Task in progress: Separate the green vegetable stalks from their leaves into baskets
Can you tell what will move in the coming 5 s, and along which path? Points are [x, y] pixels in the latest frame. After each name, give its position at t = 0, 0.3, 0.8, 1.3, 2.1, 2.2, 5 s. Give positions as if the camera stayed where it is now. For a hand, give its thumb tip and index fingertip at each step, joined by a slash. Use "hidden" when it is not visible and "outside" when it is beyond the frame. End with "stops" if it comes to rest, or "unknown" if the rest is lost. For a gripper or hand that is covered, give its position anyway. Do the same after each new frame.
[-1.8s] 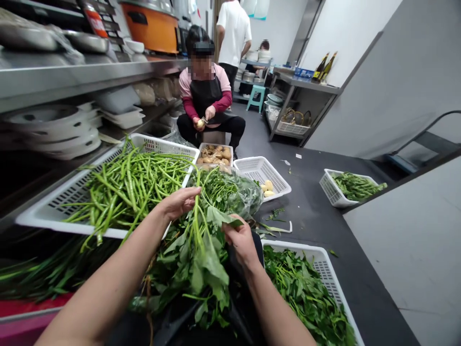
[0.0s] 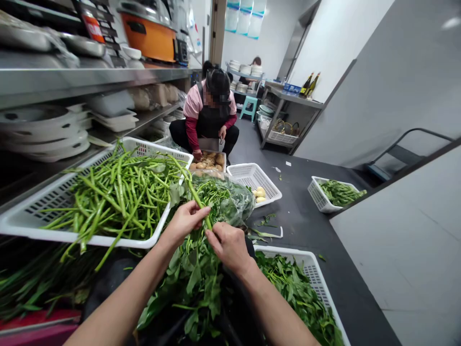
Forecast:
leafy green stalk: [197, 200] [198, 205] [201, 214] [183, 236] [184, 237] [183, 239] hidden
left hand: [216, 207]/[203, 213] [217, 213]/[206, 221] [208, 243]/[211, 234] [182, 271]/[184, 261] [177, 270]/[170, 290] [174, 272]/[169, 291] [172, 170]/[166, 177]
right hand: [207, 232]/[213, 239] [215, 243]/[217, 253] [260, 259]/[260, 243] [175, 285]/[182, 279] [183, 257]/[188, 238] [176, 261]/[179, 244] [225, 223]/[222, 226]

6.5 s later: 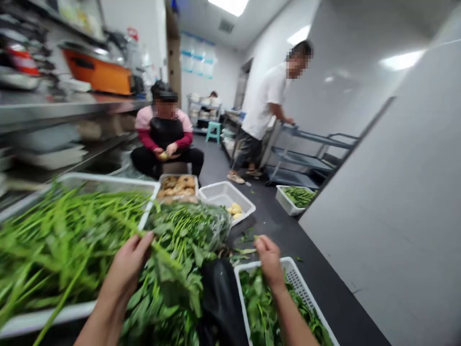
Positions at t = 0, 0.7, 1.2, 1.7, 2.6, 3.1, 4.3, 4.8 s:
leafy green stalk: [148, 240] [170, 240] [182, 242] [201, 240] [163, 280] [152, 273] [160, 294] [138, 302]
left hand: [154, 235]/[143, 252] [176, 246]/[167, 262] [180, 241]/[178, 245] [172, 250]/[166, 247] [161, 264]/[161, 273] unknown
right hand: [259, 242]/[260, 253] [177, 263]/[187, 274] [188, 261]/[193, 276] [202, 256]/[207, 272] unknown

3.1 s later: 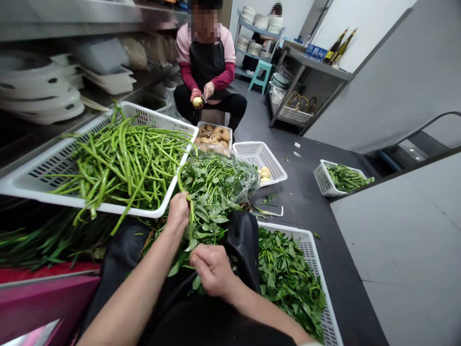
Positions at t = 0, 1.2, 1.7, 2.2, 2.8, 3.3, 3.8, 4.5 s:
leafy green stalk: [190, 207] [195, 222] [178, 222] [128, 150] hidden hidden hidden hidden
leafy green stalk: hidden hidden hidden hidden hidden hidden [215, 182] [204, 199]
right hand: [198, 241]/[203, 252] [200, 200]/[194, 210] [211, 180]/[209, 182] [230, 194]/[233, 191] [207, 192]/[210, 193] unknown

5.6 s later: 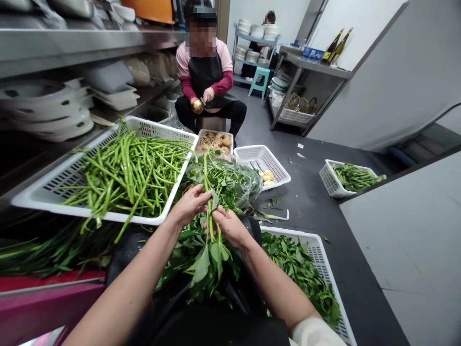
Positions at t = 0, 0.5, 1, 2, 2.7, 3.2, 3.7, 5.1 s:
leafy green stalk: [209, 200] [206, 187] [215, 214] [191, 223] [179, 241] [126, 162] hidden hidden
green leafy sprig: [218, 250] [268, 234] hidden hidden hidden hidden hidden hidden
left hand: [216, 193]/[210, 192] [220, 199]/[214, 201] [212, 235]/[207, 229] [184, 250]/[176, 264] [140, 300]/[146, 301] [144, 179]/[139, 184] [198, 201]/[195, 206] [211, 213]/[207, 217]
right hand: [209, 211]/[210, 217] [273, 200]/[275, 209] [212, 232]/[211, 218] [202, 221]/[206, 220] [225, 183]/[223, 192] [223, 184]/[227, 187] [215, 206]/[213, 208] [235, 206]/[232, 211]

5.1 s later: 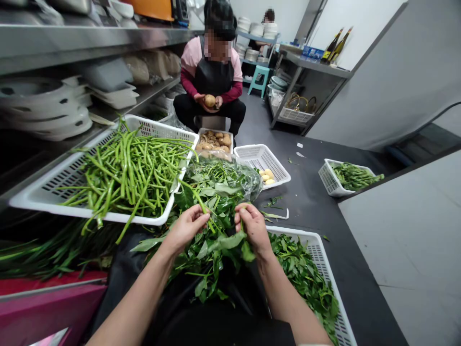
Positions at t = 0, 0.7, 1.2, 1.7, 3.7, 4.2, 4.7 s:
leafy green stalk: [202, 206] [207, 219] [220, 210] [210, 209] hidden hidden hidden
left hand: [215, 213]/[210, 217] [210, 210]/[210, 214] [222, 222]/[214, 226] [212, 228]/[205, 231] unknown
right hand: [238, 206]/[234, 211] [216, 229]/[219, 242] [267, 242]/[263, 247] [200, 232]/[204, 244] [222, 191]/[226, 193] [197, 191]/[200, 195] [209, 214]/[213, 223]

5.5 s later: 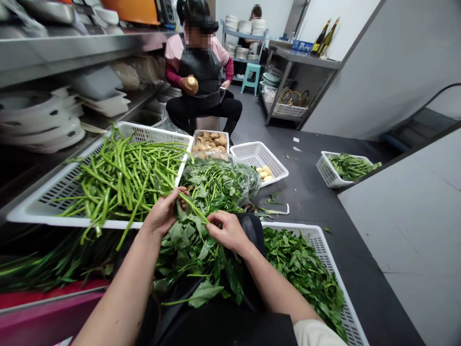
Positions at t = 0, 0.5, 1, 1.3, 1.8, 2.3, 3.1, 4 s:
leafy green stalk: [194, 209] [199, 205] [193, 208] [201, 220] [204, 214] [197, 220] [194, 226] [179, 235]
left hand: [186, 190]/[186, 189] [198, 202]/[198, 202] [200, 207]/[199, 208] [208, 213]/[208, 215] [212, 221]/[213, 215] [201, 235]/[200, 235] [187, 250]/[187, 250] [170, 252]/[167, 267]
right hand: [209, 225]/[205, 227] [223, 209]/[222, 213] [206, 220]/[210, 221] [229, 222]/[228, 230] [237, 241]/[237, 227] [201, 244]/[200, 245] [227, 191]/[230, 199] [175, 255]/[176, 248]

